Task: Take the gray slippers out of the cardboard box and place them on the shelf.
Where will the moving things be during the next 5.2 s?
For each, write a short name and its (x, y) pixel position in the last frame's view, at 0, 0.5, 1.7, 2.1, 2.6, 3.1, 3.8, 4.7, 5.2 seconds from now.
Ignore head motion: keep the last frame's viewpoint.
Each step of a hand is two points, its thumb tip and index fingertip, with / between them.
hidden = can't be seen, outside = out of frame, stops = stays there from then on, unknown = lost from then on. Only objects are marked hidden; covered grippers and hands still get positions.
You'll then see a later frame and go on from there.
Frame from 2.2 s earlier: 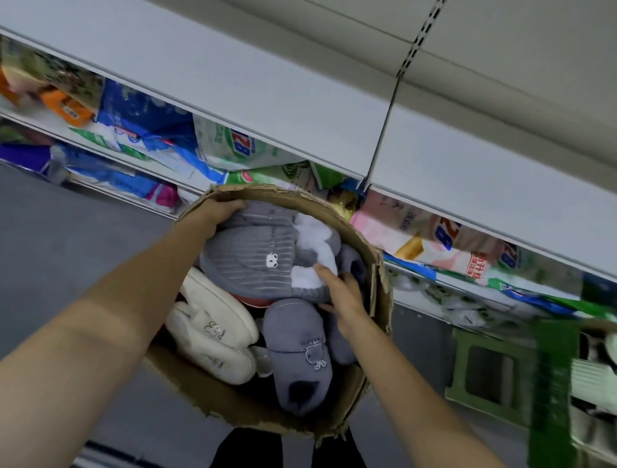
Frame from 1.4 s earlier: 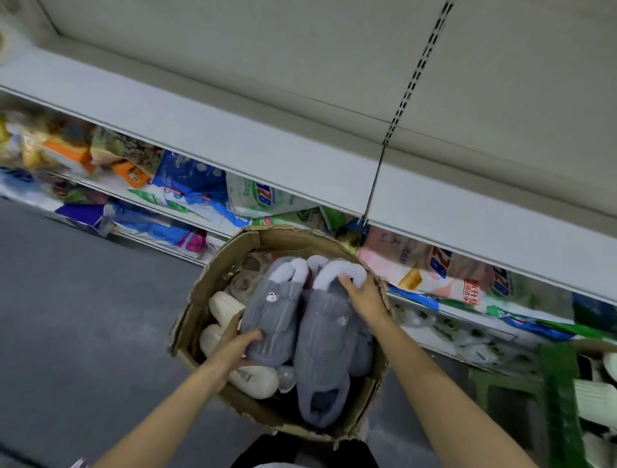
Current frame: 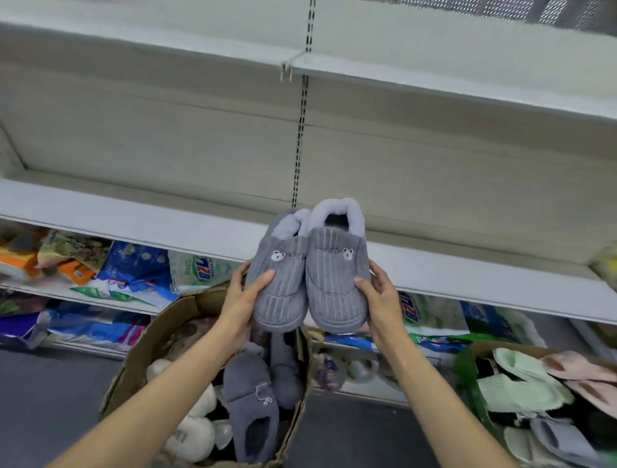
gray ribbed slipper: (281, 273) (552, 312) outside outside outside outside outside outside hidden
gray ribbed slipper: (337, 267) outside outside outside outside outside outside outside hidden
left hand: (277, 272)/(258, 261) (508, 310)/(474, 276) outside outside outside outside outside (476, 207)/(476, 184) (316, 302)/(308, 279)
right hand: (354, 280)/(361, 262) outside outside outside outside outside outside (497, 206)/(493, 182) (344, 296)/(330, 277)

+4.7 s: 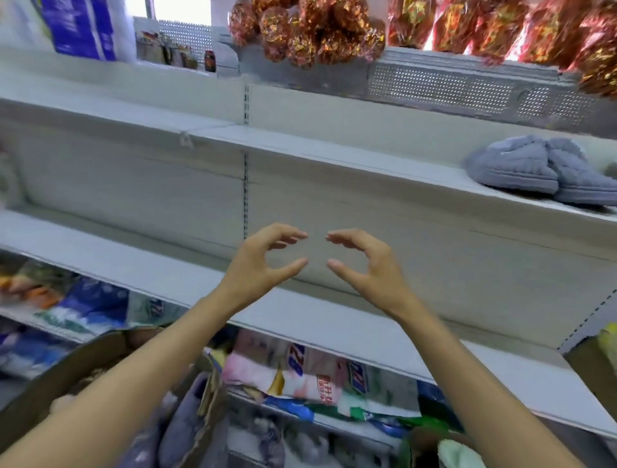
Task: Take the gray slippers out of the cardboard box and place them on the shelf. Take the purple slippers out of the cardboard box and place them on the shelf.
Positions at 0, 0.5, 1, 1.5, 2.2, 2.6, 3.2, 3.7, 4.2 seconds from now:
purple plush rabbit slipper: (143, 446) (143, 446) (143, 446) (128, 453) (103, 381) (102, 395) (86, 392) (88, 388) (91, 380)
purple plush rabbit slipper: (185, 420) (185, 420) (185, 420) (189, 406) (141, 342) (129, 353) (130, 396) (138, 396) (139, 384)
left hand: (305, 261)/(306, 239) (163, 342)/(165, 318) (100, 419)/(108, 393) (128, 417)/(128, 405) (65, 396)/(68, 389) unknown
right hand: (328, 261)/(330, 238) (195, 340)/(194, 320) (153, 428)/(172, 412) (174, 413)/(193, 405) (140, 363)/(130, 355) (123, 397)/(122, 387) (118, 384)/(146, 383) (141, 381)/(150, 394) (127, 383)/(153, 384)

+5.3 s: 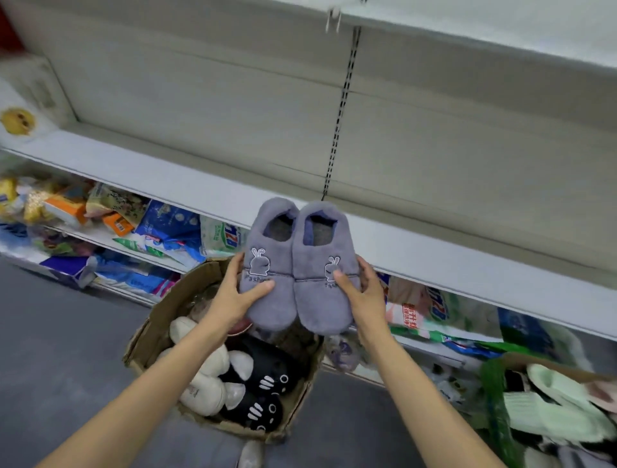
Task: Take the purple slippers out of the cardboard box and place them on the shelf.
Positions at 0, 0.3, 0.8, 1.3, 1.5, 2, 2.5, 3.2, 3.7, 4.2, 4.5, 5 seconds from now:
purple plush rabbit slipper: (270, 263) (358, 245) outside outside outside outside outside outside stops
purple plush rabbit slipper: (325, 267) (428, 259) outside outside outside outside outside outside stops
left hand: (274, 286)/(256, 255) (367, 272)/(339, 227) outside/(606, 106) outside outside outside outside/(607, 3) (571, 80)/(589, 47) (352, 215)/(345, 192) (224, 313)/(223, 297) (219, 312)/(207, 308) (213, 302)/(210, 303)
right hand: (333, 271)/(347, 257) (444, 269)/(457, 249) outside outside outside outside outside (605, 84)/(607, 55) (374, 218)/(363, 194) (267, 314)/(266, 300) (248, 307)/(255, 299) (246, 295)/(252, 296)

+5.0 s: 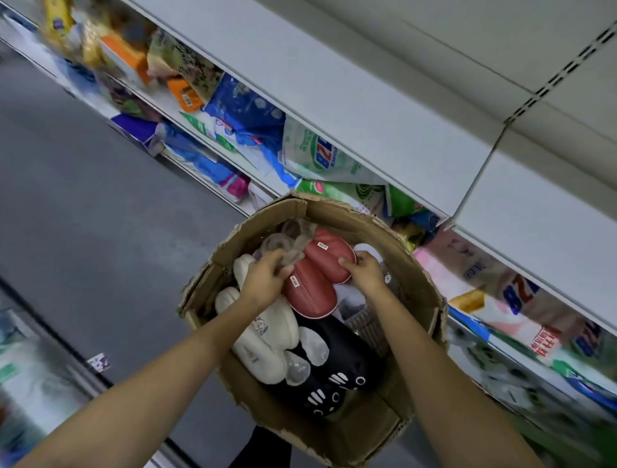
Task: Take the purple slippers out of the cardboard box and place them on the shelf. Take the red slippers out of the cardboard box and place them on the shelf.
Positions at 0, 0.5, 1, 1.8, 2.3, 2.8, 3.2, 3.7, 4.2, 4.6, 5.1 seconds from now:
red fur-lined slipper: (304, 281) (311, 308) (309, 297) (544, 375) hidden hidden hidden hidden hidden hidden hidden
red fur-lined slipper: (326, 252) (356, 298) (353, 298) outside hidden hidden hidden hidden hidden hidden hidden
left hand: (294, 266)/(290, 265) (327, 297)/(306, 272) (310, 286)/(296, 266) outside/(521, 290) unknown
right hand: (337, 261)/(341, 261) (358, 340)/(360, 311) (356, 309)/(368, 287) outside unknown

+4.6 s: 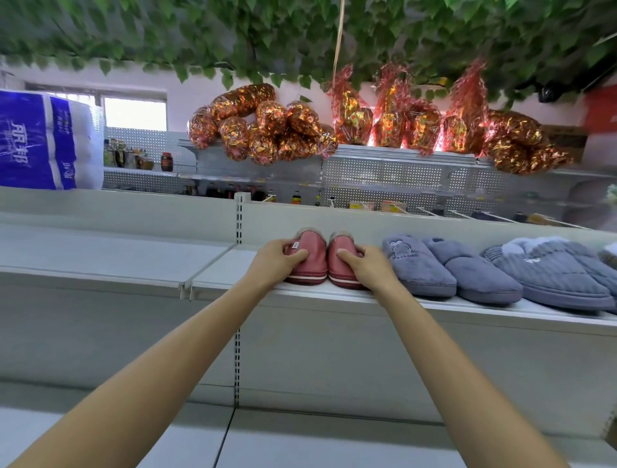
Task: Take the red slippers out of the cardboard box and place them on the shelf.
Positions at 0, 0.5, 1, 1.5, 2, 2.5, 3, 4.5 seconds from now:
left hand: (306, 251)/(299, 240) (276, 294)/(282, 273) outside/(136, 458) outside outside outside outside outside
right hand: (338, 251)/(343, 254) (311, 288)/(312, 266) outside/(178, 445) outside outside outside outside outside

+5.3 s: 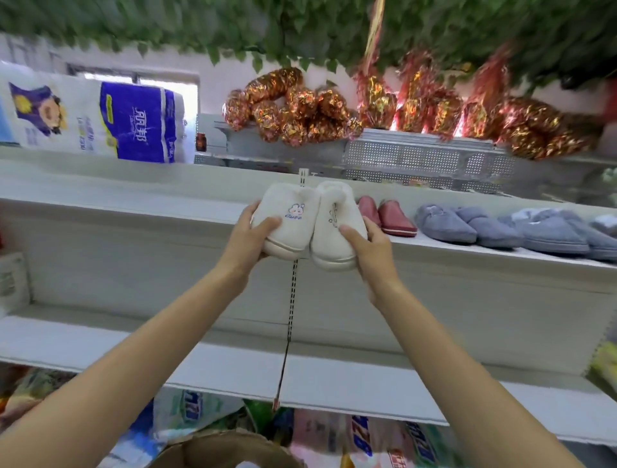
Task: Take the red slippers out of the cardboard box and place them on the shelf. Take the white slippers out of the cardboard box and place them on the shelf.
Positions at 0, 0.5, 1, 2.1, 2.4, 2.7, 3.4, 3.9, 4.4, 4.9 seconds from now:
white rabbit slipper: (286, 221) (278, 215) (286, 209) (294, 204) (290, 205) (290, 205) hidden hidden hidden hidden
white rabbit slipper: (337, 225) (314, 211) (312, 209) (317, 206) (321, 209) (321, 209) hidden hidden hidden hidden
left hand: (277, 218)/(273, 202) (281, 213)/(269, 201) (278, 197)/(277, 199) (296, 205)/(287, 197) (282, 216)/(283, 201) (272, 262)/(272, 242) outside/(219, 463) outside outside outside
right hand: (340, 228)/(342, 218) (323, 207)/(324, 215) (322, 207)/(326, 220) (314, 207)/(323, 210) (307, 219)/(308, 203) (291, 263)/(293, 244) outside/(256, 452) outside outside outside

